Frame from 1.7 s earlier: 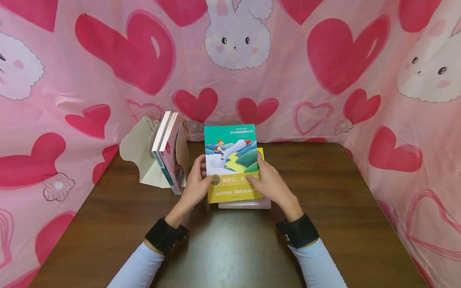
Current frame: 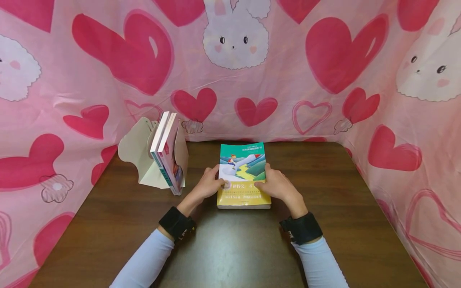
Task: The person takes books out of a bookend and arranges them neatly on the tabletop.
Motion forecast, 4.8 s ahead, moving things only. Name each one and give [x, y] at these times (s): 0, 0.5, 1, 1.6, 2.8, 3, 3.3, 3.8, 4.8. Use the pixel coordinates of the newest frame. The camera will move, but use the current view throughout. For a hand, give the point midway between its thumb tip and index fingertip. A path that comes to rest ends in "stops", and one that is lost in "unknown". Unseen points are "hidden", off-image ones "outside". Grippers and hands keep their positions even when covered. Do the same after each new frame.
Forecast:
left hand: [224, 174] [225, 175] [224, 176] [223, 176] [221, 177] [220, 179] [218, 182] [193, 192] [162, 170]

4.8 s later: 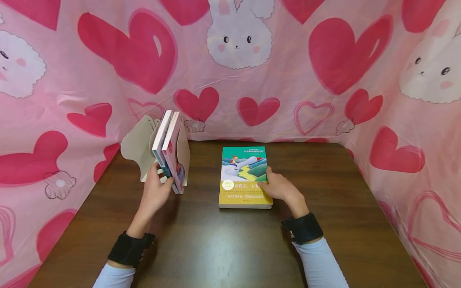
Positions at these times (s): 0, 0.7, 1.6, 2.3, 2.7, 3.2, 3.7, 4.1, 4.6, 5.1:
white and teal JINGDIAN fairy tale book: [163, 151] [163, 152] [163, 152] [161, 154] [161, 154] [160, 157] [158, 160] [156, 162] [154, 164] [151, 169]
left hand: [164, 169] [168, 164] [169, 163] [168, 164] [167, 164] [165, 166] [162, 169] [159, 171] [158, 176] [154, 181]

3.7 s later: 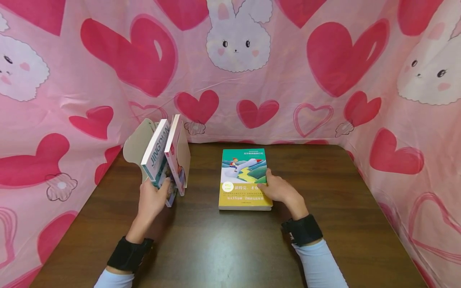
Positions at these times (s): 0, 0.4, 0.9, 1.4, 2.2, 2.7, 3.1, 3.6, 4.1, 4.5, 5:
white and teal JINGDIAN fairy tale book: [158, 162] [156, 164] [154, 166] [151, 171] [152, 179] [153, 185] [151, 189] [152, 194] [159, 192] [166, 188] [174, 181]
left hand: [162, 171] [159, 173] [158, 178] [154, 183] [154, 194] [155, 200] [153, 205] [155, 211] [160, 209] [167, 204] [174, 195]

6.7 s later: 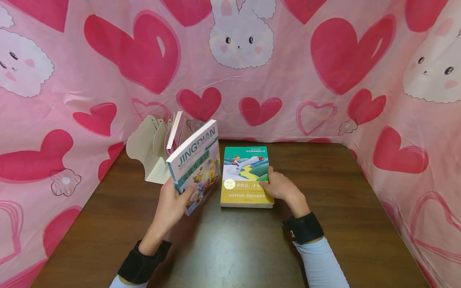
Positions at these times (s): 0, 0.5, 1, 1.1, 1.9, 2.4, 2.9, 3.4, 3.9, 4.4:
white and teal JINGDIAN fairy tale book: [196, 166] [198, 163] [202, 161] [205, 161] [216, 163] [216, 162] [215, 162] [217, 161] [221, 160] [226, 160]
left hand: [191, 175] [193, 172] [197, 171] [199, 171] [207, 171] [207, 169] [202, 167] [205, 167] [202, 168] [206, 164]
right hand: [266, 176] [266, 176] [261, 169] [257, 166] [241, 162] [241, 162] [241, 163] [242, 163] [244, 163] [248, 162]

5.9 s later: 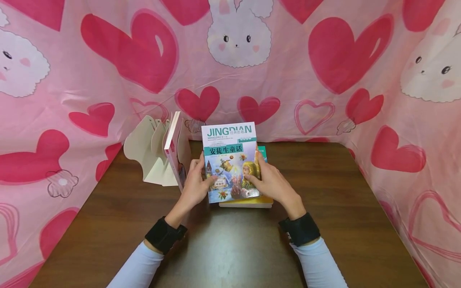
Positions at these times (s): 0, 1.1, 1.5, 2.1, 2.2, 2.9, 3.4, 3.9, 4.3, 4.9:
white and teal JINGDIAN fairy tale book: [231, 162] [241, 169] [244, 170] stops
left hand: [209, 163] [219, 168] [222, 169] [224, 169] [224, 170] [226, 170] [226, 170] [225, 171] [222, 172] [204, 180]
right hand: [251, 166] [258, 172] [259, 174] [261, 175] [261, 175] [261, 176] [262, 176] [263, 174] [263, 170] [264, 171]

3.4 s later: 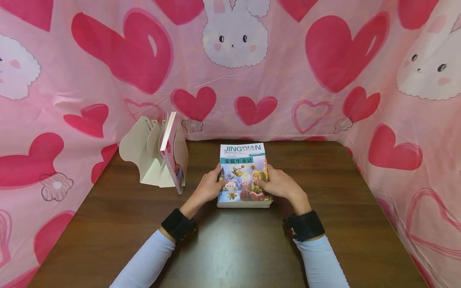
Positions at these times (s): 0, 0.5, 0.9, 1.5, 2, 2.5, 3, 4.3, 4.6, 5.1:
pink book: [171, 152] [171, 152] [171, 152] [171, 152] [171, 152] [172, 152] [171, 152] [169, 157] [166, 160] [165, 163]
left hand: [223, 170] [223, 171] [219, 172] [201, 181] [167, 169] [176, 163] [176, 163] [174, 170] [170, 172] [169, 174]

